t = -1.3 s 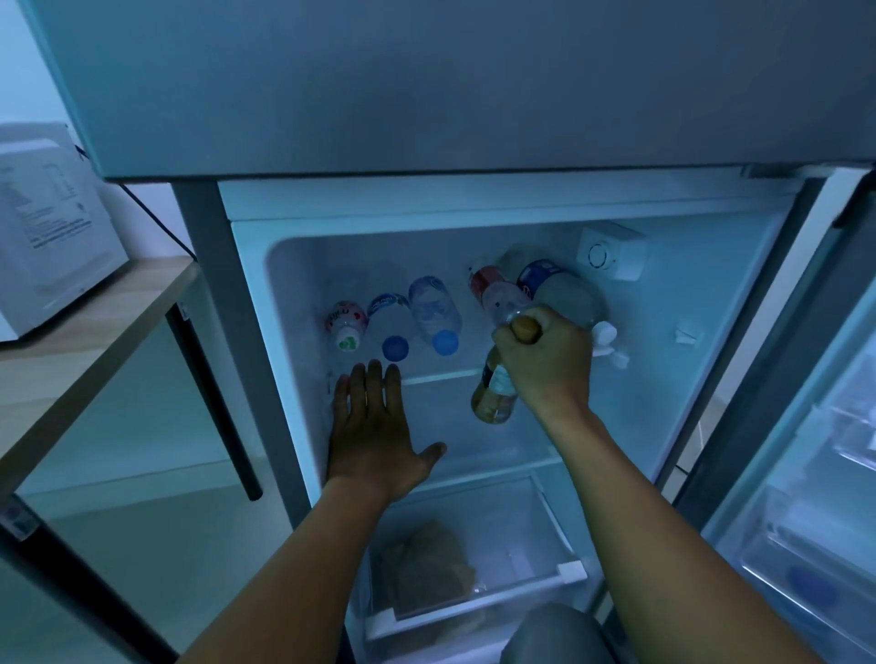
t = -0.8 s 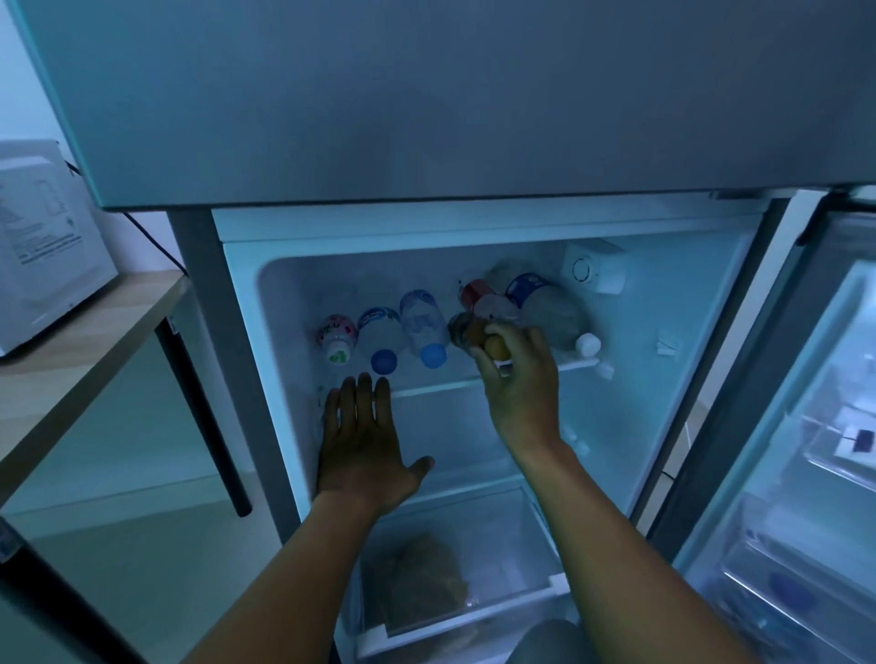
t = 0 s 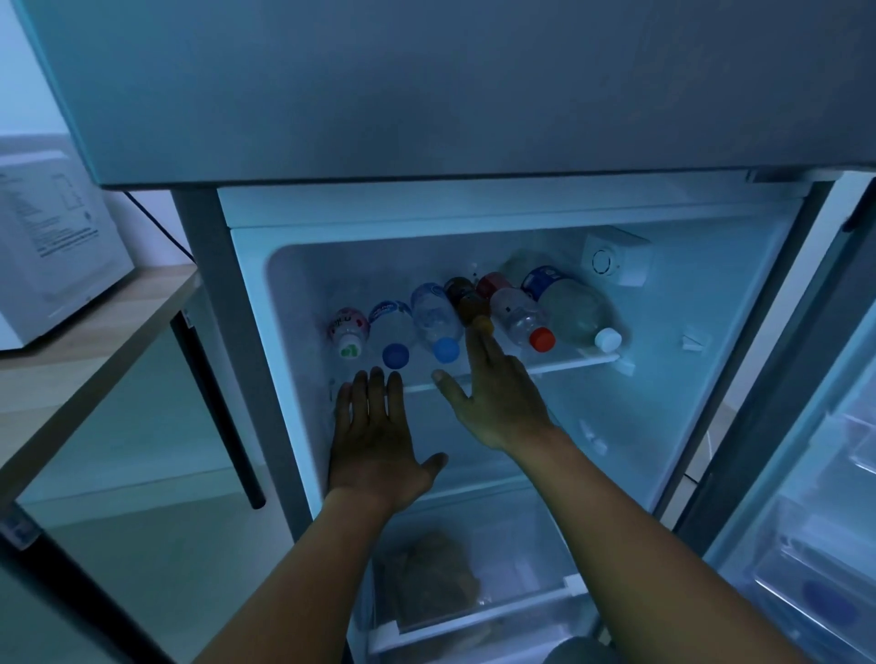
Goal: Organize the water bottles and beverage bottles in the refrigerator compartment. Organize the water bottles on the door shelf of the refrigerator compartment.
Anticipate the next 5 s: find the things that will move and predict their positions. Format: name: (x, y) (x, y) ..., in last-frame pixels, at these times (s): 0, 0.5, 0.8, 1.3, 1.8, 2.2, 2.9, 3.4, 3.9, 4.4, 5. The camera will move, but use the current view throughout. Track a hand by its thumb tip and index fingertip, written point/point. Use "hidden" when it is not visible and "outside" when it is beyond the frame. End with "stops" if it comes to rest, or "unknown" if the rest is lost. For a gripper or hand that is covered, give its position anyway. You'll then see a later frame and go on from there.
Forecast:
left hand: (452, 440)/(389, 360) (453, 440)/(390, 360) (447, 452)/(421, 368) (481, 433)/(441, 352) (468, 454)/(445, 406) (488, 487)/(477, 447) outside/(755, 622) outside outside/(855, 637) outside/(846, 631) outside/(849, 643)
right hand: (437, 371)/(470, 321) (427, 353)/(468, 305) (496, 388)/(521, 338) (505, 397)/(546, 347) (547, 444)/(538, 439) (574, 485)/(567, 487) outside outside outside outside outside

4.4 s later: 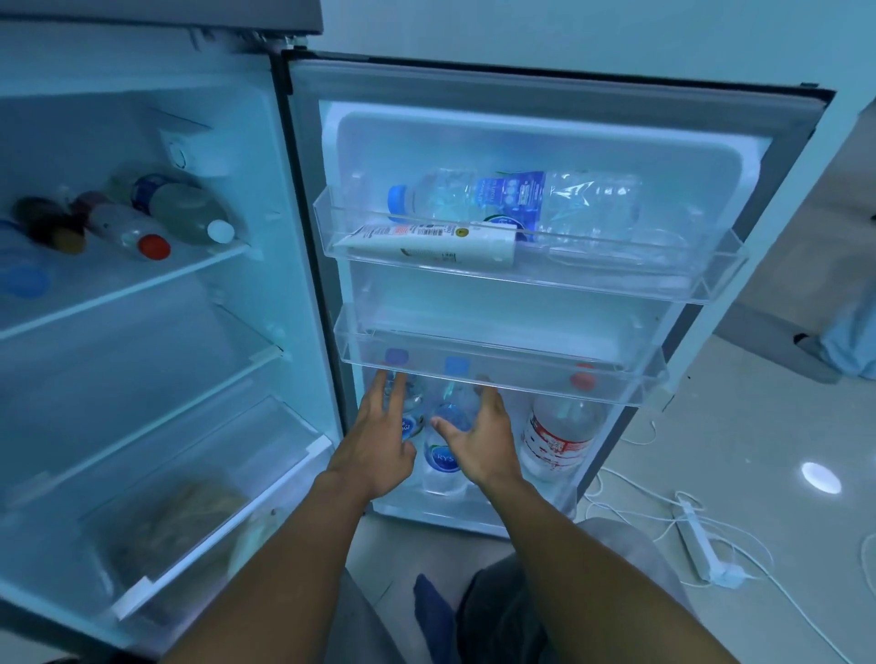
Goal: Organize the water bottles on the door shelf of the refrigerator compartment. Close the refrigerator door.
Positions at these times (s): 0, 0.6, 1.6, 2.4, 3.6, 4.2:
clear water bottle with light blue cap and round blue logo: (448, 427) (449, 425) (468, 484) (468, 484) hidden hidden
gray lower refrigerator door: (513, 322) (513, 322) (513, 322) (500, 368) outside (268, 550)
left hand: (408, 437)/(400, 366) (402, 444)/(400, 371) (505, 390)/(509, 349) (565, 418)/(518, 405) outside outside
right hand: (433, 419)/(470, 384) (434, 415)/(471, 371) (593, 410)/(599, 372) (704, 426)/(741, 373) outside/(491, 647) (296, 568)/(307, 435)

